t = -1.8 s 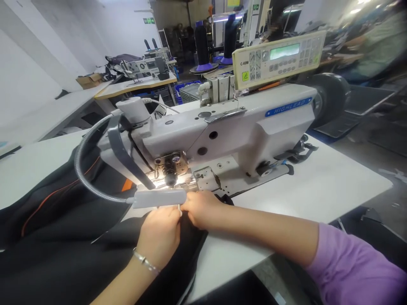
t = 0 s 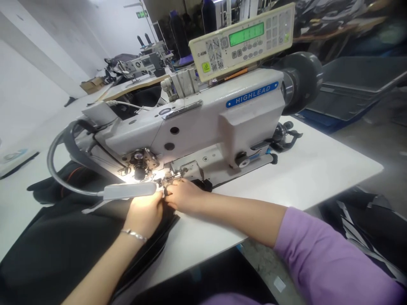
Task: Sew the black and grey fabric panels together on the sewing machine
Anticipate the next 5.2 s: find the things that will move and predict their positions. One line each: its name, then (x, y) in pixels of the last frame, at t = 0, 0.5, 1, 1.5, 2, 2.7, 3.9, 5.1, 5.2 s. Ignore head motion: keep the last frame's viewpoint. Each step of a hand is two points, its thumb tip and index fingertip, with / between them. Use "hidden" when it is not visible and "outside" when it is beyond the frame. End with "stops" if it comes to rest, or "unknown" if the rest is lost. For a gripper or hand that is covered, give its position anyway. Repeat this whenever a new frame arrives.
black and grey fabric panel: (79, 237) (70, 222) (75, 217) (77, 231) (86, 195) (87, 202) (79, 199) (86, 197) (85, 198)
left hand: (158, 200)/(161, 199) (157, 197)/(163, 193) (156, 195)/(162, 191) (160, 191)/(161, 198) (151, 194)/(156, 190) (156, 194)/(160, 194) (147, 214)/(149, 196) (155, 189)/(156, 186) (153, 191)/(156, 186)
right hand: (168, 205)/(171, 203) (165, 204)/(168, 201) (163, 202)/(166, 200) (167, 203)/(169, 200) (158, 215)/(160, 201) (155, 225)/(158, 210) (147, 232)/(150, 206) (159, 211)/(159, 207) (162, 210)/(162, 204)

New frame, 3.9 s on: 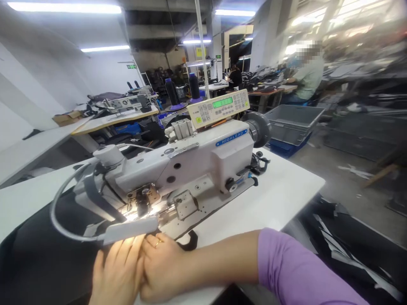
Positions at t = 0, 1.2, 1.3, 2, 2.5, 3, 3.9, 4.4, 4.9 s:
black and grey fabric panel: (54, 254) (61, 252) (59, 253) (63, 250) (58, 251) (56, 254) (54, 257) (52, 253) (58, 245)
left hand: (138, 260)/(141, 236) (145, 228)/(145, 224) (144, 230)/(145, 224) (139, 231)/(142, 231) (139, 232)/(146, 229) (147, 232)/(150, 231) (145, 238)/(149, 238) unknown
right hand: (136, 286)/(139, 250) (152, 254)/(152, 249) (156, 253)/(155, 244) (154, 261)/(155, 249) (154, 261)/(155, 250) (151, 266)/(148, 250) (149, 271)/(148, 263) (147, 271)/(146, 258) (148, 266)/(147, 257)

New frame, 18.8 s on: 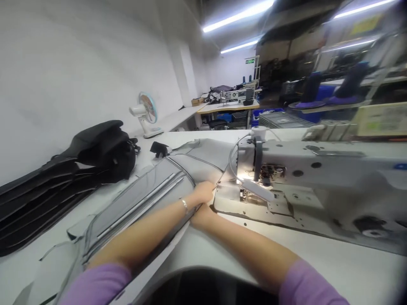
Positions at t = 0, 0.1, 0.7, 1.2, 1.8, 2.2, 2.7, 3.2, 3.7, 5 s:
black and grey fabric panel: (156, 195) (151, 202) (180, 189) (180, 191) (184, 187) (184, 200) (187, 205) (186, 204) (191, 204) (196, 204)
left hand: (208, 191)/(213, 188) (206, 193)/(215, 188) (219, 196)/(224, 191) (218, 196)/(227, 191) (224, 186)/(233, 188) (232, 196)/(240, 196) (236, 201)/(239, 204) (239, 200)/(240, 203) (240, 209)/(241, 210) (241, 230)/(243, 220)

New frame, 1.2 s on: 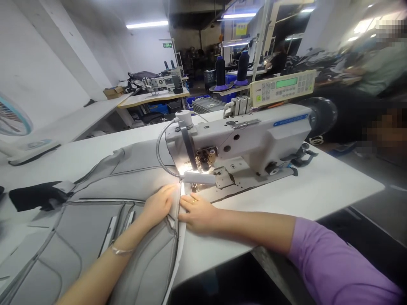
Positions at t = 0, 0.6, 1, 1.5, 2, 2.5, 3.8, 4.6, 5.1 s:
black and grey fabric panel: (108, 220) (115, 212) (121, 228) (126, 232) (124, 232) (127, 231) (136, 226) (150, 216) (143, 221)
left hand: (168, 197)/(177, 186) (173, 183)/(182, 181) (182, 189)/(191, 185) (188, 192)/(193, 193) (190, 190)/(193, 191) (193, 199)/(195, 199) (198, 219)/(198, 208) (196, 226)/(200, 222) (189, 195)/(197, 194)
right hand: (184, 222)/(181, 218) (182, 224)/(180, 212) (200, 233)/(195, 220) (201, 236)/(195, 221) (202, 236)/(197, 221) (205, 289)/(206, 289) (218, 260)/(210, 257) (214, 256)/(212, 256) (207, 254)/(208, 257)

